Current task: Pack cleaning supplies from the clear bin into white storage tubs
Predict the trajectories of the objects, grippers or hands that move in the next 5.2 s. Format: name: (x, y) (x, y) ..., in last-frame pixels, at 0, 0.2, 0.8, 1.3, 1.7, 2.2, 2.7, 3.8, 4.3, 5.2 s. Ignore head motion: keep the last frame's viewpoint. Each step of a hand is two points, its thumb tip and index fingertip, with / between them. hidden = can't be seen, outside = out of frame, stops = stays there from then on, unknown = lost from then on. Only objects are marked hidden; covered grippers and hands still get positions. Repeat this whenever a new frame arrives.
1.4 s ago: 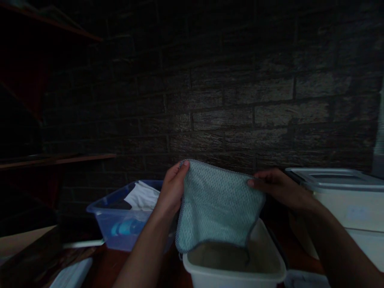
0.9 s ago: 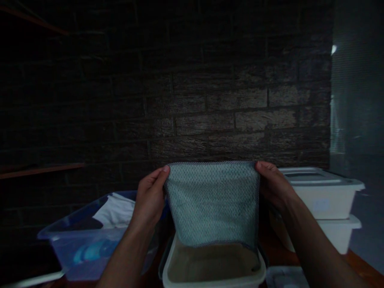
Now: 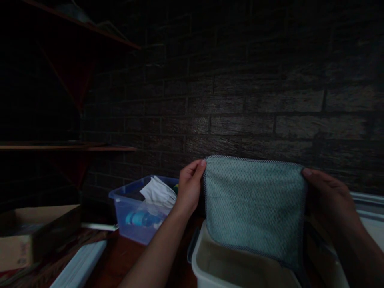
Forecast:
green mesh cleaning cloth: (254, 207) (252, 204) (253, 203) (255, 203) (255, 202) (252, 202) (252, 201) (254, 202) (260, 207) (260, 200)
right hand: (302, 173)/(300, 173) (302, 172)/(301, 173) (304, 170)/(301, 172) (304, 169)/(303, 171) (305, 168)/(304, 172) (308, 167)/(303, 172) (308, 168)/(303, 172) (304, 167)/(300, 171) stops

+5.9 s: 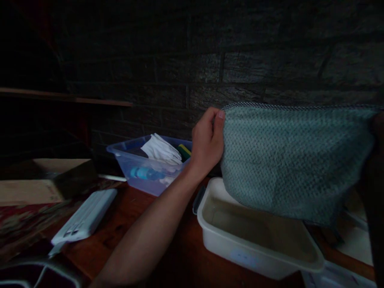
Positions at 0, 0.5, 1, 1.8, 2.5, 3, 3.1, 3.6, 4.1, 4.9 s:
green mesh cleaning cloth: (291, 160) (266, 159) (282, 150) (273, 151) (272, 154) (279, 160) (280, 161) (281, 167) (289, 171) (274, 156)
left hand: (225, 111)/(226, 124) (218, 114)/(224, 124) (222, 109)/(224, 121) (217, 115)/(221, 119) (220, 115)/(221, 118) (225, 115)/(225, 124) (225, 116)/(225, 125) (226, 118)/(225, 131) (227, 122)/(227, 134) (219, 113)/(222, 119)

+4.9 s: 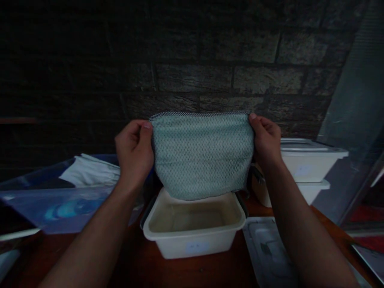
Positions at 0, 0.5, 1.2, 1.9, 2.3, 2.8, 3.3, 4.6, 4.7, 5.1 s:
green mesh cleaning cloth: (203, 154) (212, 155) (204, 160) (207, 150) (207, 150) (201, 151) (208, 153) (215, 168) (216, 173) (212, 184)
left hand: (147, 125)/(154, 130) (147, 125)/(155, 133) (153, 133)/(158, 138) (170, 143)/(165, 122) (170, 141)/(170, 138) (166, 141)/(166, 136) (169, 145)/(168, 144) (195, 159)/(195, 166) (198, 160)/(195, 168) (200, 161)/(185, 162)
right hand: (251, 114)/(249, 128) (251, 119)/(254, 131) (237, 124)/(239, 134) (235, 133)/(240, 114) (237, 133)/(238, 126) (233, 139)/(232, 131) (237, 133)/(240, 138) (219, 149)/(217, 152) (215, 157)/(210, 148) (212, 160)/(212, 164)

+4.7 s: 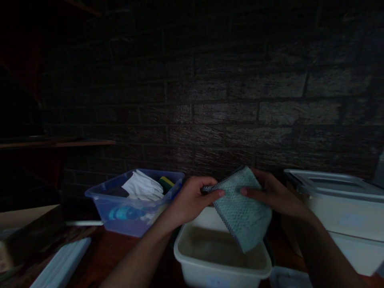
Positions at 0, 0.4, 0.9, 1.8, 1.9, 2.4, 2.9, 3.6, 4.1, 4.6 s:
green mesh cleaning cloth: (242, 207) (239, 220) (226, 227) (230, 222) (234, 223) (225, 223) (226, 221) (218, 210) (215, 187) (212, 183)
left hand: (226, 193)/(222, 198) (228, 196)/(215, 193) (227, 194)/(222, 193) (216, 184)/(216, 185) (221, 189)/(221, 186) (222, 187)/(224, 191) (221, 185)/(220, 190) (204, 169)/(202, 177) (185, 158)/(185, 166) (183, 157)/(184, 162)
right hand: (242, 192)/(237, 180) (239, 195)/(239, 197) (236, 194)/(234, 197) (240, 183)/(237, 182) (238, 185)/(235, 185) (231, 191)/(228, 189) (227, 196)/(224, 191) (228, 197)/(232, 207) (246, 181)/(247, 188) (252, 182)/(250, 185)

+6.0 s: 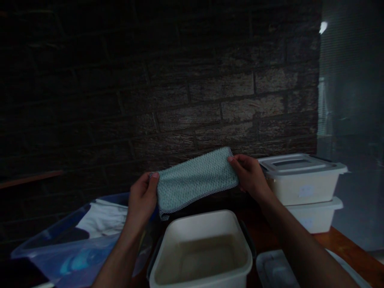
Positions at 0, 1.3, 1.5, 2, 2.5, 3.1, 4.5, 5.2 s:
green mesh cleaning cloth: (196, 181) (194, 227) (191, 228) (207, 240) (182, 225) (202, 195) (203, 190) (189, 200)
left hand: (160, 175)/(162, 178) (179, 199)/(174, 196) (178, 203)/(173, 199) (179, 190)/(183, 186) (180, 190)/(184, 185) (164, 178)/(163, 169) (172, 184)/(171, 174) (182, 185)/(183, 186)
right hand: (229, 158)/(230, 167) (200, 219)/(200, 220) (197, 228)/(192, 218) (200, 211)/(190, 210) (198, 205)/(196, 198) (221, 189)/(224, 192) (223, 173)/(225, 169) (210, 194)/(207, 177)

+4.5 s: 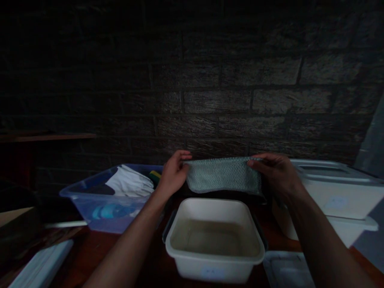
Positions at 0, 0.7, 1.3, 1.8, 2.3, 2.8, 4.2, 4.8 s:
green mesh cleaning cloth: (222, 175) (213, 181) (207, 198) (208, 204) (210, 206) (215, 201) (214, 213) (221, 213)
left hand: (191, 164)/(191, 154) (207, 165)/(207, 166) (203, 166)/(202, 166) (203, 167)/(202, 166) (207, 167)/(206, 165) (211, 167)/(207, 162) (214, 174)/(219, 173) (217, 173)/(220, 174)
right hand: (248, 163)/(249, 160) (238, 179)/(234, 162) (233, 176)/(237, 171) (236, 173)/(241, 171) (240, 164)/(237, 177) (241, 163)/(237, 167) (228, 189)/(223, 187) (234, 183)/(231, 192)

